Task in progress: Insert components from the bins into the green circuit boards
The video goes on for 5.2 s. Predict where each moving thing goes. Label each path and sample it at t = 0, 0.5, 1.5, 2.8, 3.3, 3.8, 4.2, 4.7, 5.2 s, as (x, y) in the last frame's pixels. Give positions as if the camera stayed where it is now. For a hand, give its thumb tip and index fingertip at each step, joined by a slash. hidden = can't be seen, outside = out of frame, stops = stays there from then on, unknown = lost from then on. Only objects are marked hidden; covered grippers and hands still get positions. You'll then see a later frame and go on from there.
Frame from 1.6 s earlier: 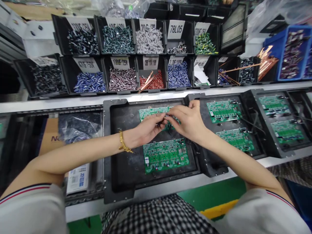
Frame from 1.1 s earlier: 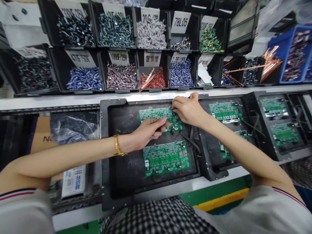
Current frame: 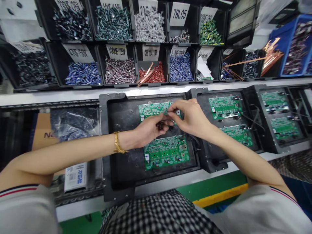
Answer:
handful of small capacitors: (163, 119) (164, 122) (165, 151) hidden hidden hidden (173, 127) (171, 132) (171, 131)
left hand: (166, 115)/(170, 121) (166, 119)/(171, 120) (173, 150)/(173, 158) (159, 66)/(159, 57) unknown
right hand: (171, 112)/(169, 114) (174, 104)/(173, 104) (184, 138)/(181, 140) (181, 139)/(180, 140) (181, 140)/(179, 139) (181, 140)/(179, 142) (184, 129)/(180, 128) (185, 134)/(184, 136) (183, 135)/(182, 136)

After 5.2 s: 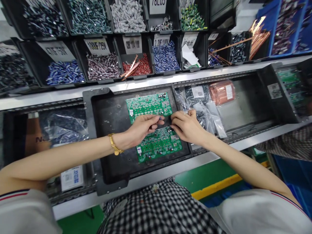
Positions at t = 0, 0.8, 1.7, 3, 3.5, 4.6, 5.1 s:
handful of small capacitors: (159, 122) hidden hidden (159, 105) (156, 102) hidden hidden
left hand: (161, 118)/(166, 120) (100, 28)/(103, 28) outside (162, 102)/(165, 103) (159, 98)/(158, 103) unknown
right hand: (172, 125)/(172, 126) (167, 91)/(165, 94) (163, 90)/(163, 94) (171, 93)/(169, 96) (171, 94)/(169, 96) (181, 115)/(180, 117) (180, 127)/(178, 130)

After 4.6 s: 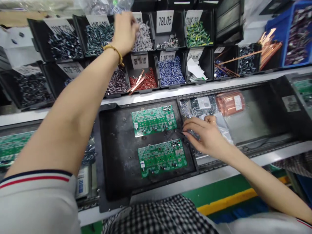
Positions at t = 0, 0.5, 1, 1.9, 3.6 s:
handful of small capacitors: hidden hidden hidden (161, 142) (167, 150)
right hand: (187, 131)/(185, 133) (185, 143)/(183, 145) (185, 143)/(183, 144) (189, 147)/(186, 148) (183, 147)/(182, 147)

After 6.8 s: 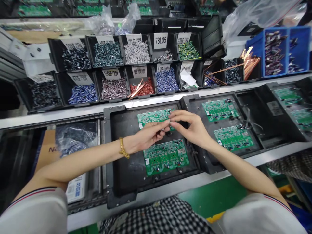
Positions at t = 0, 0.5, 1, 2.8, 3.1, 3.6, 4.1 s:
handful of small capacitors: (165, 126) (158, 125) (159, 124) hidden (168, 137) (177, 150) (170, 151)
left hand: (170, 122)/(169, 127) (156, 120)/(163, 117) (164, 119)/(166, 123) unknown
right hand: (170, 124)/(168, 124) (177, 112)/(175, 113) (176, 113)/(176, 113) (184, 144)/(184, 146) (182, 143)/(184, 144) (186, 143)/(184, 146) (189, 142)/(186, 145)

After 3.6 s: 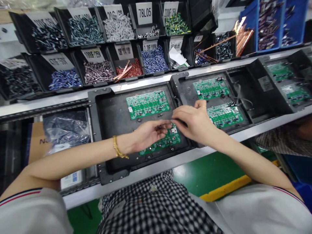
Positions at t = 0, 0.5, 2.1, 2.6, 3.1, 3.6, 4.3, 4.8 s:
handful of small capacitors: (166, 127) (160, 129) (96, 58) (123, 77) (151, 97) (149, 102) (146, 105) (144, 105)
left hand: (164, 123)/(169, 125) (162, 126)/(167, 129) (93, 55)/(97, 56) (102, 47)/(105, 38) (153, 94)/(157, 93) (153, 95)/(156, 102) (151, 100)/(151, 104) (147, 97)/(152, 104)
right hand: (174, 119)/(174, 123) (180, 120)/(177, 124) (168, 90)/(167, 92) (169, 90)/(167, 91) (167, 90)/(166, 93) (162, 91)/(161, 94) (158, 90)/(159, 92) (156, 91)/(158, 93)

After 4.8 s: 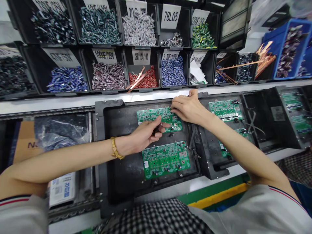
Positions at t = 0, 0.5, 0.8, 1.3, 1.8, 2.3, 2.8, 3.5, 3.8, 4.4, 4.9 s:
handful of small capacitors: (158, 126) (159, 130) (159, 130) (158, 129) (169, 154) (168, 156) (168, 156) (170, 153) (171, 149) (171, 140) (172, 133)
left hand: (164, 118)/(169, 127) (159, 126)/(166, 128) (166, 125)/(165, 133) (161, 122)/(163, 132) (171, 148)/(177, 155) (173, 157)/(176, 157) (171, 151)/(173, 160) (175, 151)/(175, 163) (123, 87)/(128, 84) unknown
right hand: (172, 109)/(173, 110) (171, 115)/(169, 115) (174, 111)/(173, 111) (172, 112)/(171, 110) (184, 148)/(181, 148) (182, 146)/(181, 147) (181, 145)/(181, 146) (175, 155)/(175, 153) (181, 149)/(179, 149) (181, 148)/(180, 149) (178, 148)/(180, 148)

